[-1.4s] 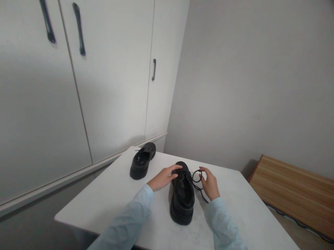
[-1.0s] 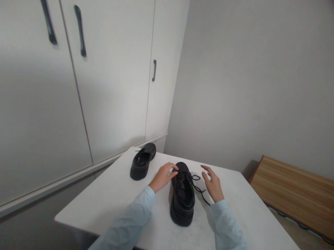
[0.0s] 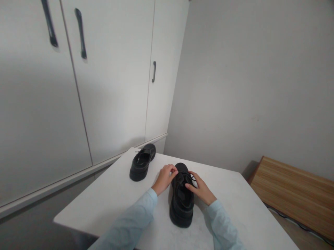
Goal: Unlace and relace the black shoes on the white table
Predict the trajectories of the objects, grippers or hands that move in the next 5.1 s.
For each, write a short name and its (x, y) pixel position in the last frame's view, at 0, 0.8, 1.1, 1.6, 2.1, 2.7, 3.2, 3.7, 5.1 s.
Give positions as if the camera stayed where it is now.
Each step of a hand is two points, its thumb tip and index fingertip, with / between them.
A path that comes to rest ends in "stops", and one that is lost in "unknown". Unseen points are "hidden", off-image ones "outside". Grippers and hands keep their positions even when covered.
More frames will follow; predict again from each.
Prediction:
black shoelace: (186, 176) (185, 175) (184, 174) (180, 173) (177, 174) (174, 169) (172, 168) (177, 173) (191, 182)
left hand: (177, 172)/(177, 173) (181, 173)/(178, 170) (179, 170)/(175, 167) (177, 174)/(175, 169) (174, 175)/(174, 171) (168, 163)/(167, 160) (167, 161)/(167, 159) (173, 173)/(173, 169) (184, 181)/(187, 179)

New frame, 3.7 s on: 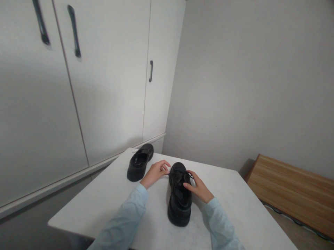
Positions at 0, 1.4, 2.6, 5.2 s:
black shoelace: (174, 172) (189, 181) (192, 180) (172, 163)
left hand: (170, 172)/(170, 168) (181, 179)/(184, 178) (172, 172)/(173, 172) (167, 160)/(166, 161)
right hand: (185, 184)/(186, 171) (181, 184)/(179, 170) (195, 175)/(193, 168) unknown

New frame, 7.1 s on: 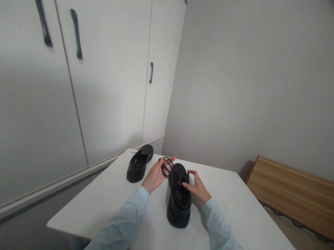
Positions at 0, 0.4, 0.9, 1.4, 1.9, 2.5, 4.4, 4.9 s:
black shoelace: (166, 167) (164, 166) (162, 165) (171, 157) (158, 162) (153, 160) (151, 166) (151, 166)
left hand: (165, 158)/(167, 162) (162, 157)/(163, 162) (164, 156)/(164, 159) (175, 159)/(176, 158) (163, 163)/(162, 164) (161, 161)/(158, 164) (186, 197)/(187, 193) (186, 198)/(187, 194)

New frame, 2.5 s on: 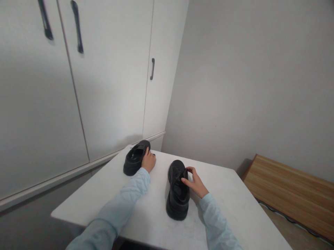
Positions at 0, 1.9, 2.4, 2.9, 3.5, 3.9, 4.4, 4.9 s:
left hand: (160, 157)/(158, 160) (184, 191)/(185, 188) (184, 193)/(185, 189) (183, 188)/(183, 186) (186, 182)/(186, 184) (183, 185)/(185, 179) (181, 180)/(180, 183) (182, 183)/(184, 182)

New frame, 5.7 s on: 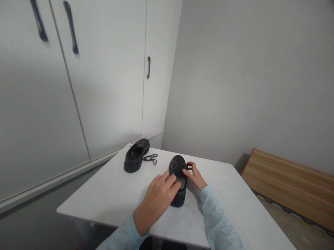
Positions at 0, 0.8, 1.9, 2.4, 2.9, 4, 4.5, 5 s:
gray insole: (180, 183) (175, 186) (175, 168) (173, 159) (155, 155) (151, 158) (150, 161) (150, 161)
left hand: (175, 186)/(177, 186) (176, 179)/(173, 172) (173, 161)/(175, 161) (168, 162)/(173, 158) (152, 157)/(155, 155) (156, 166)/(154, 161) (187, 194)/(185, 181) (182, 195)/(185, 186)
right hand: (184, 170)/(187, 164) (184, 170)/(187, 164) (189, 165)/(185, 162) (185, 169)/(183, 163) (185, 170)/(183, 164) (185, 170)/(183, 164) (185, 171)/(183, 164) (188, 166)/(186, 164)

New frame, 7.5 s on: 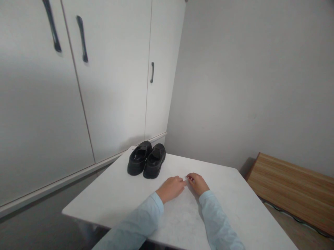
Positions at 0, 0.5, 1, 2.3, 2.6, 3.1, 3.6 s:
black leather shoe: (154, 161) (154, 161) (155, 159) (165, 159) (175, 166) (182, 179) (185, 185)
left hand: (184, 188)/(184, 187) (174, 175)/(176, 174) (159, 165)/(158, 160) (168, 166)/(170, 164) (177, 175)/(179, 172) (189, 190)/(188, 185) (189, 189)/(192, 180)
right hand: (190, 180)/(186, 178) (190, 180)/(186, 179) (190, 180)/(186, 179) (190, 180)/(186, 178) (191, 176)/(188, 170) (191, 171)/(190, 164) (192, 173)/(191, 166)

